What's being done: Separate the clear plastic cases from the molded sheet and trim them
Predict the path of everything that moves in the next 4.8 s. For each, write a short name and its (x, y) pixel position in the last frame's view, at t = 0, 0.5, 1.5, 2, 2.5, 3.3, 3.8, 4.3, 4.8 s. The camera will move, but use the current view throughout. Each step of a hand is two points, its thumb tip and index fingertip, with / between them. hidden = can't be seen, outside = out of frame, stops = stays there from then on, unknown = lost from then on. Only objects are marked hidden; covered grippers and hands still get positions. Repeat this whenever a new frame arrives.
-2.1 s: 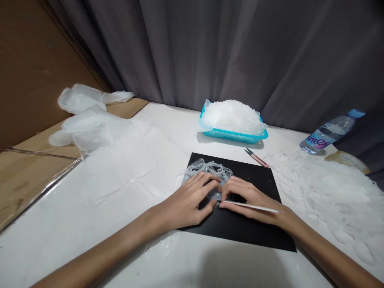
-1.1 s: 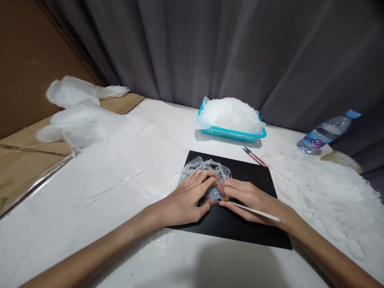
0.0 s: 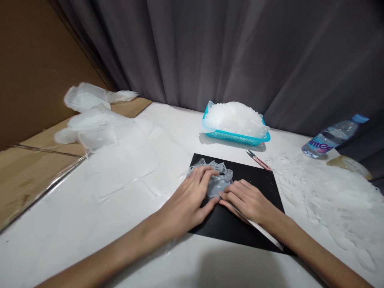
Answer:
white craft knife: (257, 226) (253, 224) (290, 165) (289, 188) (272, 202) (265, 214) (269, 228) (270, 207) (268, 224)
clear plastic case: (217, 187) (215, 184) (234, 168) (226, 183) (213, 188) (212, 193) (202, 184) (211, 191) (208, 187)
clear plastic case: (193, 181) (193, 181) hidden hidden (224, 203) (225, 205) (222, 195) (233, 199) (224, 197)
stringy clear plastic sheet trim: (212, 167) (209, 168) (214, 168) (225, 167) (220, 167) (219, 169) (220, 171) stops
left hand: (218, 196)/(220, 182) (219, 193)/(219, 204) (213, 209)/(206, 213) (235, 198)/(229, 174) (228, 187)/(212, 188) (224, 185)/(222, 190) (212, 168)/(207, 179) (220, 176)/(218, 183) (222, 178)/(211, 179)
right hand: (222, 201)/(224, 202) (225, 198)/(220, 194) (260, 152)/(261, 158) (246, 188)/(243, 191) (234, 187)/(231, 180) (232, 188)/(229, 191) (235, 193)/(236, 202) (235, 186)/(227, 180) (232, 199)/(233, 207)

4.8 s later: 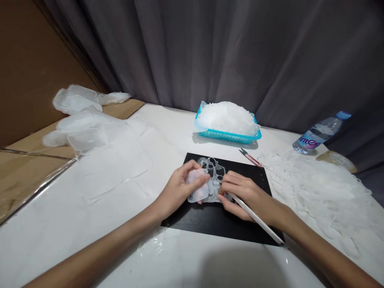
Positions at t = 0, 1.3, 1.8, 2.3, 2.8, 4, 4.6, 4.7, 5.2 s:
white craft knife: (256, 218) (263, 196) (253, 202) (266, 185) (264, 196) (236, 198) (239, 202) stops
clear plastic case: (199, 185) (206, 184) (205, 180) (205, 175) (204, 178) (204, 110) (200, 115) (201, 115) (204, 116)
clear plastic case: (213, 194) (212, 206) (209, 207) (211, 201) stops
stringy clear plastic sheet trim: (212, 170) (214, 166) (211, 164) (225, 198) (226, 200) (202, 171) stops
left hand: (212, 175)/(202, 177) (192, 155)/(213, 171) (185, 150)/(213, 166) (182, 148)/(211, 161) (191, 155)/(211, 164) (205, 108)/(203, 104) (197, 121)/(198, 110) (200, 118)/(201, 108) (203, 125)/(208, 117)
right hand: (222, 196)/(223, 204) (228, 174)/(227, 187) (217, 203)/(222, 201) (231, 184)/(243, 208) (227, 177)/(230, 196) (215, 181)/(220, 192) stops

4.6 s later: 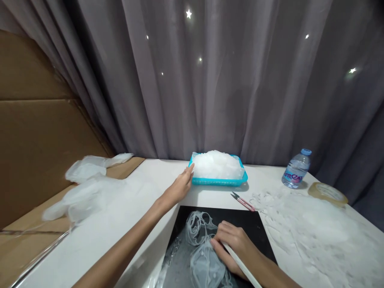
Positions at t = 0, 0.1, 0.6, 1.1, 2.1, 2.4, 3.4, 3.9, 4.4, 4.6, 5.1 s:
white craft knife: (241, 266) (242, 267) (243, 269) (243, 269) (238, 273) (243, 273) (277, 241) (266, 214) (266, 253) (251, 270) (242, 256)
clear plastic case: (207, 267) (207, 267) (207, 267) (207, 267) (210, 268) (209, 266) (208, 264) (208, 252) (203, 249) (199, 246) (197, 252)
stringy clear plastic sheet trim: (200, 228) (200, 228) (200, 228) (200, 228) (203, 228) (204, 226) (232, 240) (230, 227) (220, 229) (219, 223) (217, 228)
left hand: (193, 174)/(194, 163) (196, 172)/(197, 161) (199, 177)/(203, 168) (199, 169)/(202, 168) (204, 208)/(198, 209) (206, 259)/(202, 254) (210, 257)/(212, 257) (213, 253)/(208, 257) (201, 242)/(190, 259) (200, 238)/(191, 256) (201, 266)/(209, 250)
right hand: (214, 240)/(220, 253) (214, 240)/(220, 253) (214, 241)/(219, 253) (215, 241)/(219, 253) (209, 251)/(218, 243) (219, 236)/(218, 241) (248, 216)/(245, 222) (241, 199)/(240, 196) (232, 225)/(221, 215) (221, 249)/(210, 236) (215, 256)/(217, 254)

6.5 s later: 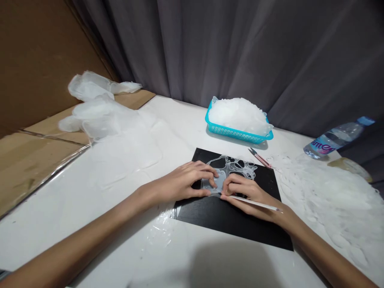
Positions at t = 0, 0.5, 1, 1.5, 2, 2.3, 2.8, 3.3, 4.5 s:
white craft knife: (251, 202) (252, 211) (239, 211) (241, 211) (239, 205) (246, 202) (272, 171) (263, 184) (245, 224)
clear plastic case: (214, 182) (213, 182) (212, 180) (215, 171) (214, 175) (216, 173) (229, 168) (211, 179) (205, 175)
stringy clear plastic sheet trim: (238, 167) (238, 167) (238, 167) (238, 167) (240, 166) (240, 166) (233, 170) (236, 175) (231, 176)
left hand: (212, 194)/(216, 190) (212, 194)/(219, 177) (211, 190)/(219, 171) (220, 181)/(216, 191) (206, 189)/(201, 193) (204, 191)/(196, 192) (215, 182)/(199, 171) (221, 178)/(211, 176) (216, 163)/(208, 168)
right hand: (224, 197)/(229, 205) (224, 197)/(227, 205) (217, 194)/(213, 186) (222, 185)/(219, 185) (217, 189)/(219, 193) (230, 170)/(230, 178) (237, 169)/(238, 175) (233, 167)/(226, 171) (231, 186)/(232, 192)

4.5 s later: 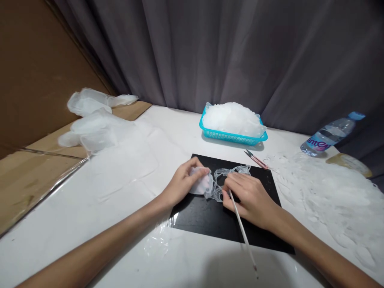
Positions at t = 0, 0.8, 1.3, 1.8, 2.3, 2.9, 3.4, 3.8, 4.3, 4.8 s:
white craft knife: (242, 229) (258, 199) (265, 190) hidden hidden (242, 199) (249, 183) (246, 178) (245, 178) (251, 174)
clear plastic case: (200, 181) (204, 174) (206, 179) (208, 181) (209, 182) (213, 189) (217, 184) stops
stringy clear plastic sheet trim: (225, 181) (226, 198) (237, 193) hidden hidden hidden hidden hidden hidden hidden
left hand: (211, 169)/(204, 174) (205, 160)/(202, 164) (206, 161)/(207, 168) (197, 154)/(209, 169) (194, 152)/(208, 170) (197, 156)/(216, 176) (201, 158)/(220, 175) (214, 172)/(220, 179) (215, 174)/(220, 184) (214, 174)/(219, 183)
right hand: (227, 190)/(228, 197) (233, 175)/(233, 176) (240, 171)/(242, 176) unknown

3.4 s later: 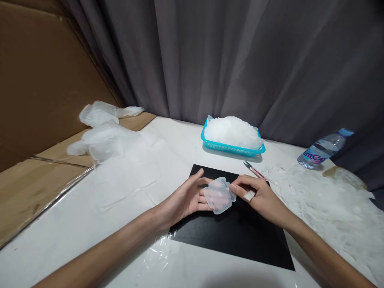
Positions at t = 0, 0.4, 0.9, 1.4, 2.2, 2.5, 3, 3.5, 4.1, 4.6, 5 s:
white craft knife: (250, 194) (247, 189) (246, 189) (251, 186) (254, 122) (243, 134) (170, 204) (196, 186) (270, 158) (263, 143) (253, 169)
clear plastic case: (220, 195) (220, 194) (221, 197) (221, 197) (255, 109) (240, 127) hidden hidden hidden hidden hidden
molded sheet of clear plastic cases: (132, 178) (132, 178) (132, 178) (132, 178) (132, 178) (132, 178) (141, 180) (169, 180) (227, 189) (179, 184) (232, 225)
left hand: (205, 170)/(222, 186) (216, 183)/(222, 190) (218, 185)/(222, 195) (217, 186)/(221, 194) (165, 152)/(166, 155) (153, 159)/(144, 164) (165, 164)/(163, 159) (173, 155)/(171, 159) (192, 191)/(193, 189) (178, 182)/(179, 180) (220, 267)/(232, 260)
right hand: (229, 186)/(232, 197) (228, 185)/(228, 189) (228, 184)/(230, 192) (235, 178)/(231, 192) (255, 113)/(257, 118) (237, 127)/(237, 134) (162, 194)/(169, 189) (195, 172)/(199, 179) (248, 158)/(254, 166) (248, 142)/(241, 143) (253, 177)/(248, 182)

